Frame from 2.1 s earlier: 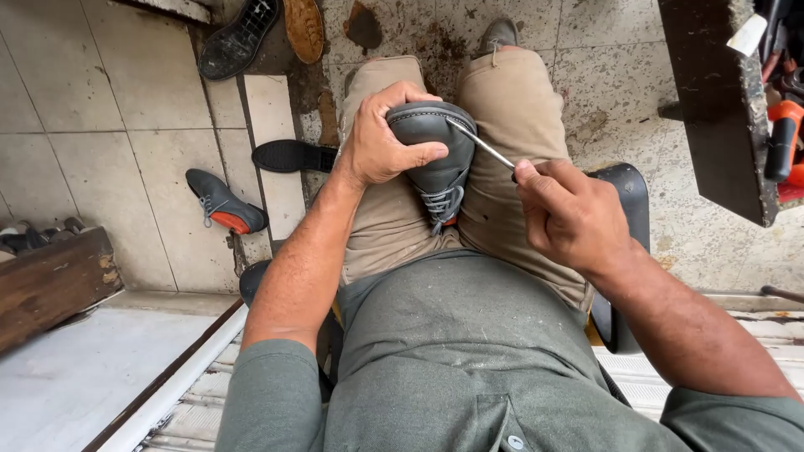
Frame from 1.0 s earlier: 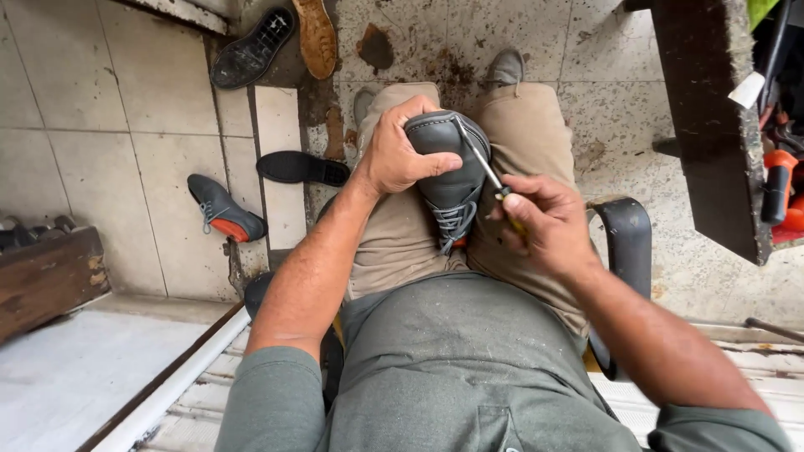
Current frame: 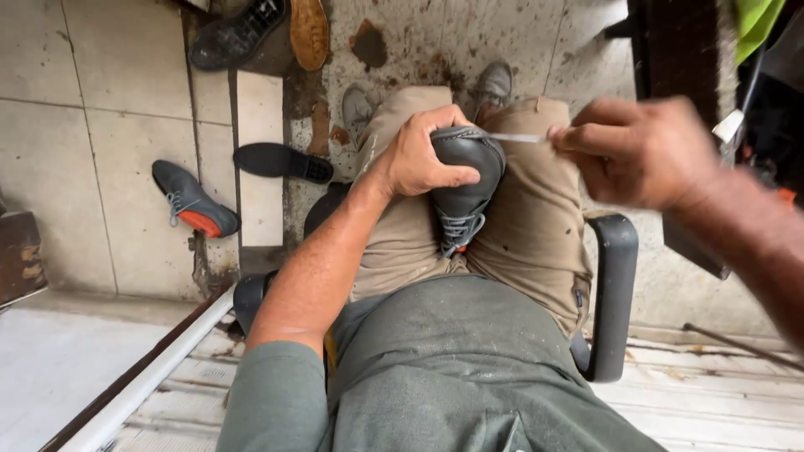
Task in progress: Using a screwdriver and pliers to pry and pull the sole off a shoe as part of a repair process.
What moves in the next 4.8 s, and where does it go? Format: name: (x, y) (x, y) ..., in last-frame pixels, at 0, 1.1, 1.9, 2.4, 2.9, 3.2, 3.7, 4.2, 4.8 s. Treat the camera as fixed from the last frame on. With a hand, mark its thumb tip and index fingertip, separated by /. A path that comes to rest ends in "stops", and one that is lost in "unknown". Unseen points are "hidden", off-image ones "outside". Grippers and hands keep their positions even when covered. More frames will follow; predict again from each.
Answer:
gray lace-up shoe with orange lining: (465, 182) (469, 183) (474, 179) (467, 178) (466, 166) (459, 174) (457, 176) (447, 187) (445, 187)
screwdriver with black and yellow handle: (550, 139) (548, 176) (578, 226) (571, 210) (605, 170) (567, 207) (600, 166) (592, 172) (592, 171)
left hand: (475, 177)/(472, 143) (493, 190)/(459, 119) (486, 214)/(495, 144) (482, 209)/(488, 136) (479, 209)/(485, 131) (476, 211)/(483, 137) (473, 209)/(478, 151) (457, 199)/(476, 160) (462, 199)/(477, 155)
right hand: (556, 143)/(551, 148) (548, 183)/(555, 178) (584, 234)/(578, 217) (581, 226)/(579, 208) (608, 220)/(605, 193) (575, 211)/(572, 196) (616, 191)/(596, 175) (612, 190)/(590, 177) (608, 178)/(594, 179)

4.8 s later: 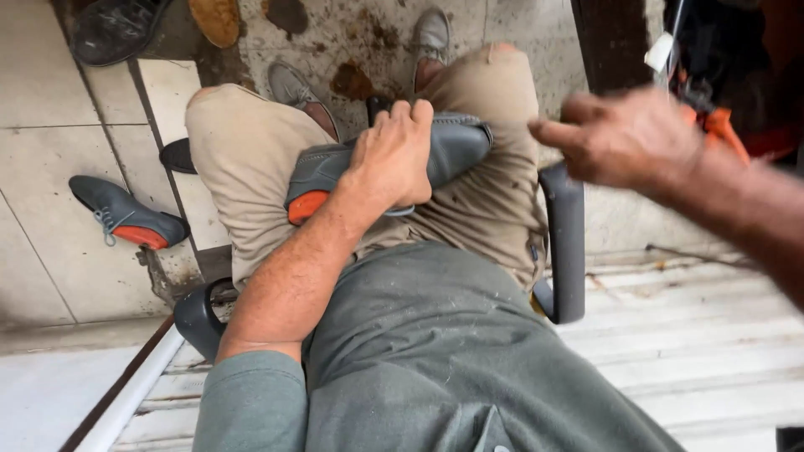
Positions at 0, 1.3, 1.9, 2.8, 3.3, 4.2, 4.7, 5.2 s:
gray lace-up shoe with orange lining: (387, 163) (437, 146) (449, 144) (429, 152) (438, 169) (395, 131) (452, 142) (442, 144)
screwdriver with black and yellow handle: (534, 128) (696, 23) stops
pliers with orange and black handles: (711, 123) (701, 108) outside (569, 162) (581, 202) (446, 179) (545, 191) (522, 213)
left hand: (407, 173)/(416, 123) (449, 183)/(456, 101) (467, 184)/(470, 88) (460, 196)/(476, 121) (450, 225)/(482, 137) (424, 204)/(400, 80) (455, 164)/(477, 112) (454, 157)/(477, 121)
right hand: (553, 131)/(540, 134) (675, 113)/(700, 114) (783, 262)/outside (601, 191)/(579, 180) (604, 221)/(602, 210) (428, 192)/(440, 190) (560, 220)/(531, 202) (546, 239)/(534, 240)

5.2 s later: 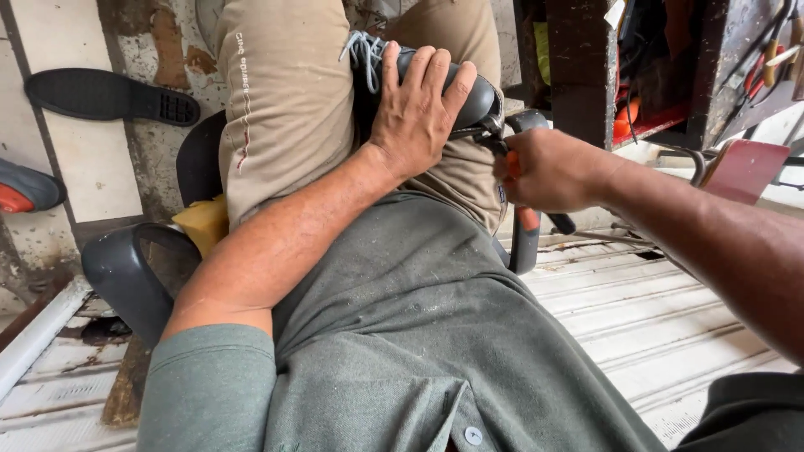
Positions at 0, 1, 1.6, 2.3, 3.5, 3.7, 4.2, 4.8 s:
gray lace-up shoe with orange lining: (427, 88) (452, 66) (358, 73) (479, 118) (407, 147) (381, 122) (428, 144) (416, 137)
pliers with orange and black handles: (507, 156) (574, 128) (433, 106) (558, 181) (488, 170) (441, 165) (508, 209) (504, 190)
left hand: (437, 104)/(466, 64) (512, 110)/(482, 11) (405, 142)/(336, 6) (540, 135)/(525, 74) (439, 175)/(432, 121) (400, 125)/(393, 72) (487, 207)/(482, 168) (481, 202)/(476, 162)
right hand: (531, 179)/(518, 182) (576, 181)/(558, 164) (440, 125)/(443, 112) (575, 202)/(543, 192) (501, 182)/(487, 175) (417, 172)/(426, 163) (527, 236)/(509, 227) (523, 221)/(507, 215)

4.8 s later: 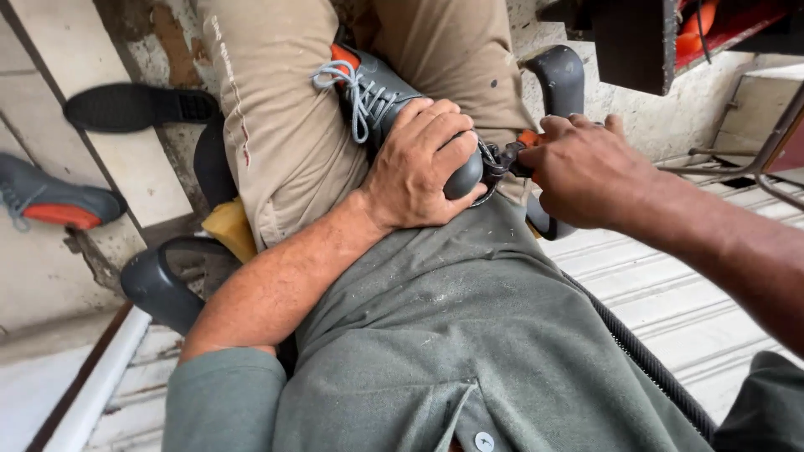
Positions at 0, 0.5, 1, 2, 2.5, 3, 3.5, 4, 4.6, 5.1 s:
gray lace-up shoe with orange lining: (404, 119) (402, 113) (275, 134) (317, 48) (331, 54) (352, 62) (325, 52) (324, 45) (332, 66) (334, 56)
pliers with orange and black handles: (525, 153) (520, 162) (388, 107) (392, 149) (502, 181) (505, 151) (520, 126) (503, 173) (492, 173) (531, 140)
left hand: (489, 181)/(476, 139) (481, 179)/(466, 143) (261, 116)/(251, 61) outside unknown
right hand: (550, 188)/(531, 182) (543, 175)/(518, 181) (430, 139)/(400, 127) (416, 181)/(419, 173) (521, 216)/(518, 196) (526, 166)/(504, 145) (541, 160)/(514, 146) (532, 204)/(511, 192) (523, 189)/(503, 186) (556, 182)/(531, 170)

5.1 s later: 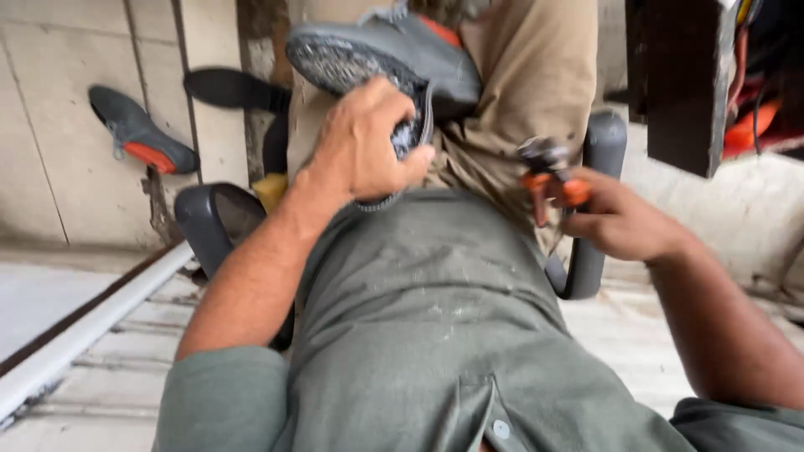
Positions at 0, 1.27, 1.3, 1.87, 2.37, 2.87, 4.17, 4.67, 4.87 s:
gray lace-up shoe with orange lining: (392, 63) (339, 78) (336, 72) (380, 29) (401, 21) (396, 31) (376, 53) (385, 46) (387, 35)
pliers with orange and black handles: (553, 180) hidden hidden (440, 108) (456, 110) (463, 123) (466, 115) (480, 121) (482, 112)
left hand: (425, 155)/(406, 123) (414, 171)/(423, 140) (404, 167)/(409, 116) outside outside (423, 22)/(365, 6) (386, 79)/(392, 73) (408, 90)/(395, 40) (451, 48)/outside
right hand: (569, 226)/(546, 207) (437, 160)/(441, 142) (433, 155)/(440, 138) (457, 147)/(451, 132) (465, 151)/(462, 134) (471, 158)/(474, 139) (466, 143)/(465, 149) (492, 164)/(484, 134) (498, 151)/(500, 135)

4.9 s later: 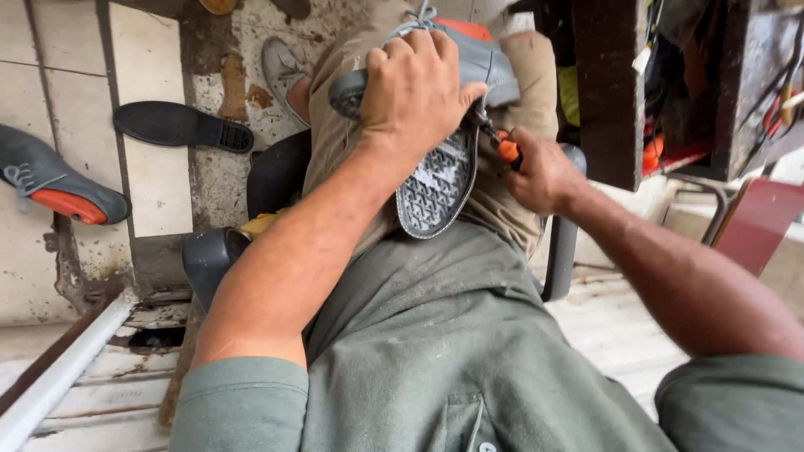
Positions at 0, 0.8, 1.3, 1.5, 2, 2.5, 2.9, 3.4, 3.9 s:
gray lace-up shoe with orange lining: (430, 75) (421, 91) (417, 77) (417, 69) (423, 114) (444, 136) (445, 127) (451, 92) (460, 65)
pliers with orange and black handles: (501, 142) (498, 158) (480, 154) (484, 145) (484, 176) (477, 180) (488, 196) (487, 166) (628, 158)
left hand: (487, 90)/(429, 43) (455, 49)/(410, 56) (451, 34)/(402, 24) (453, 31)/(405, 23) (437, 137)/(409, 72) (430, 152)/(418, 146) (433, 150)/(410, 107) (462, 100)/(437, 57) (477, 79)/(441, 65)
right hand: (518, 174)/(518, 160) (522, 184)/(519, 165) (500, 182)/(496, 158) (497, 180)/(496, 159) (504, 210)/(506, 198) (491, 214)/(488, 207) (494, 226)/(511, 223) (495, 197)/(510, 169) (602, 167)/(637, 181)

